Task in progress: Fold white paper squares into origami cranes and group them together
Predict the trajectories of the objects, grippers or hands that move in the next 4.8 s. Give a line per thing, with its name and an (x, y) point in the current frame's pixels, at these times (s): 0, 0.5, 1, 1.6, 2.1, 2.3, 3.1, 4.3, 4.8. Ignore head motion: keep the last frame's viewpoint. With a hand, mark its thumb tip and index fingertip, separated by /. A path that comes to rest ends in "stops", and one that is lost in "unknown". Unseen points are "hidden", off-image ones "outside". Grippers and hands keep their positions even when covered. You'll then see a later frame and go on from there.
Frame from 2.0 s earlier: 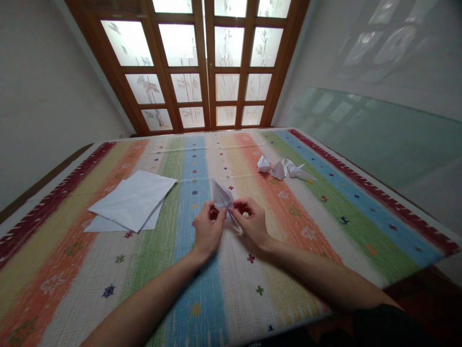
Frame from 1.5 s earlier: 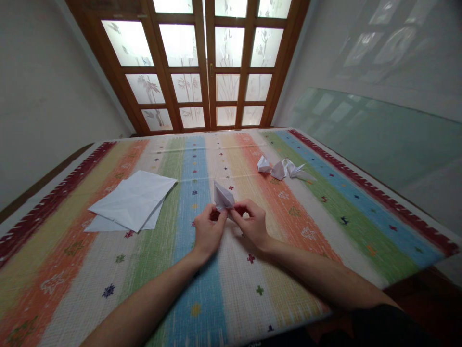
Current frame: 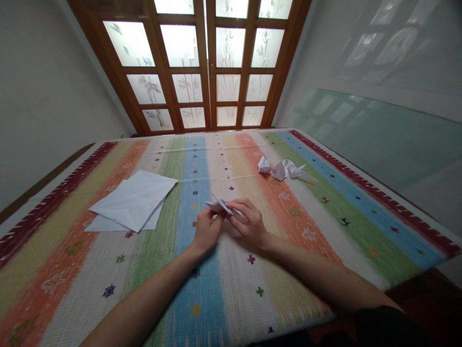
partly folded white paper crane: (222, 207) (223, 208) (227, 215) (228, 215) (231, 213) (231, 213) (231, 212) (231, 214) (231, 210)
left hand: (228, 210)/(228, 209) (230, 211)/(229, 210) (231, 209)/(230, 206) (234, 214)/(232, 214) (235, 216)/(234, 219) (235, 215)/(233, 219) (232, 216)/(229, 222) (233, 219)/(228, 228) (223, 218)/(229, 212)
right hand: (231, 215)/(225, 206) (230, 209)/(230, 209) (232, 208)/(233, 206) (237, 209)/(238, 204) (235, 207)/(241, 207) (236, 204)/(242, 206) (239, 200)/(242, 203) (235, 205)/(237, 204) (235, 214)/(240, 201)

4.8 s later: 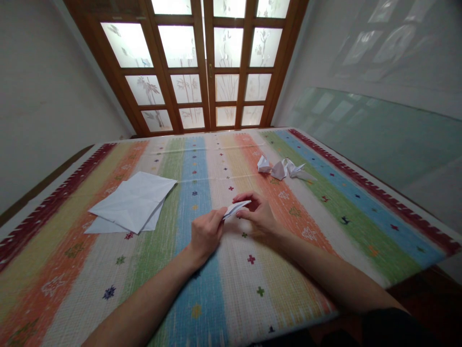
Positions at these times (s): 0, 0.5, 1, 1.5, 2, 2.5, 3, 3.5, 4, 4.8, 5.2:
partly folded white paper crane: (231, 210) (220, 206) (218, 207) (216, 207) (217, 209) (216, 210) (216, 209) (217, 210) (220, 211) (222, 205) (227, 211)
left hand: (222, 218)/(228, 212) (213, 209)/(220, 201) (224, 214)/(224, 209) (220, 213)/(221, 215) (223, 215)/(223, 218) (222, 216)/(224, 219) (224, 218)/(224, 221) (221, 215)/(224, 212) (220, 214)/(224, 213) (222, 204)/(221, 204) (230, 209)/(223, 210)
right hand: (234, 214)/(239, 202) (237, 205)/(244, 202) (234, 211)/(240, 203) (234, 213)/(236, 213) (232, 216)/(233, 219) (232, 214)/(234, 220) (231, 217)/(229, 220) (234, 217)/(229, 222) (238, 212)/(234, 217) (233, 212)/(236, 201) (230, 214)/(232, 209)

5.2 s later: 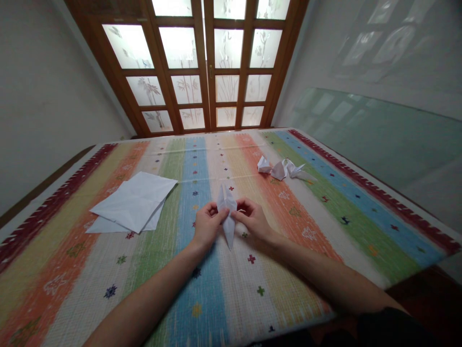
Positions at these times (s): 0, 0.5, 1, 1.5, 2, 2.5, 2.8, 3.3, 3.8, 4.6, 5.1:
partly folded white paper crane: (227, 211) (227, 215) (230, 214) (228, 213) (228, 211) (229, 212) (228, 212) (233, 217) (232, 221) (231, 225) (231, 226)
right hand: (230, 214)/(232, 209) (231, 213)/(235, 209) (236, 213)/(237, 212) (236, 212)/(236, 214) (231, 212)/(236, 204) (231, 210)/(236, 208) (231, 211)/(233, 204) (230, 212)/(231, 209) (230, 214)/(226, 214) (227, 220)/(226, 218) (226, 220)/(226, 220)

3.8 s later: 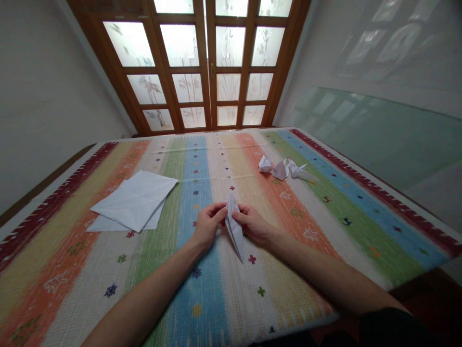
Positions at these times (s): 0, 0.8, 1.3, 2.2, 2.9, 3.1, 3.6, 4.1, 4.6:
partly folded white paper crane: (233, 221) (231, 224) (232, 225) (233, 218) (230, 214) (219, 204) (213, 204) (210, 204) (219, 208)
left hand: (227, 209)/(229, 207) (227, 208)/(223, 201) (228, 208)/(222, 207) (230, 212)/(224, 205) (233, 212)/(231, 217) (222, 204)/(219, 207) (222, 205)/(217, 204) (218, 202)/(213, 203) (225, 208)/(222, 210)
right hand: (231, 214)/(226, 213) (228, 220)/(226, 218) (227, 220)/(227, 220) (232, 210)/(230, 209) (232, 209)/(240, 207) (225, 219)/(233, 214) (225, 215)/(233, 220) (227, 214)/(231, 210) (225, 217)/(230, 226)

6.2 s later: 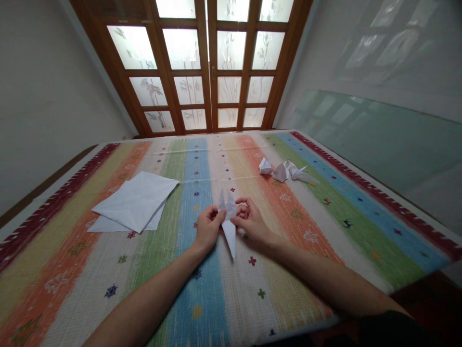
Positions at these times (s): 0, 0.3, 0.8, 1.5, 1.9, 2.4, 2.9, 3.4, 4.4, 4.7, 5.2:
partly folded white paper crane: (228, 218) (228, 218) (229, 223) (229, 226) (229, 228) (232, 220) (235, 230) (236, 236) (232, 236) (229, 232) (226, 223)
left hand: (228, 210)/(224, 216) (228, 210)/(220, 218) (227, 212)/(215, 215) (224, 209)/(222, 207) (224, 208)/(221, 212) (228, 211)/(224, 211) (234, 218)/(231, 223) (237, 224)/(235, 229) (235, 218)/(232, 222) (230, 214)/(225, 218) (228, 211)/(219, 207)
right hand: (229, 219)/(237, 205) (233, 214)/(236, 205) (230, 219)/(230, 214) (230, 220)/(236, 217) (228, 222)/(235, 216) (231, 216)/(238, 197) (232, 214)/(237, 209) (239, 217)/(241, 213) (239, 207)/(238, 208) (231, 217)/(234, 209) (229, 221)/(236, 213)

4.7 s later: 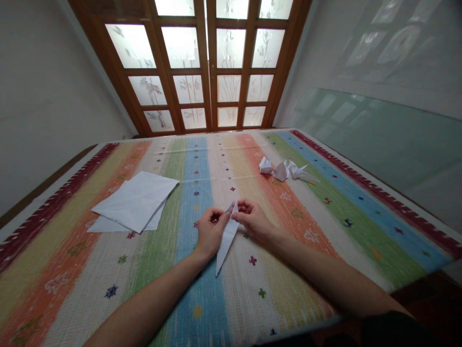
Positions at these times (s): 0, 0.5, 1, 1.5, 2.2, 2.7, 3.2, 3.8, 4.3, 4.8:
partly folded white paper crane: (229, 231) (226, 223) (227, 216) (229, 220) (227, 223) stops
left hand: (230, 213)/(226, 217) (228, 211)/(219, 206) (227, 210)/(217, 206) (230, 213)/(223, 209) (220, 204)/(214, 204) (220, 205)/(211, 213) (211, 199)/(206, 210) (221, 204)/(218, 206) (220, 202)/(218, 202) (215, 199)/(215, 202)
right hand: (232, 217)/(234, 208) (229, 220)/(237, 212) (228, 220)/(233, 214) (229, 217)/(235, 209) (225, 225)/(230, 223) (224, 224)/(231, 222) (225, 227)/(231, 226) (224, 225)/(229, 225) (225, 224)/(228, 223) (225, 224)/(227, 222)

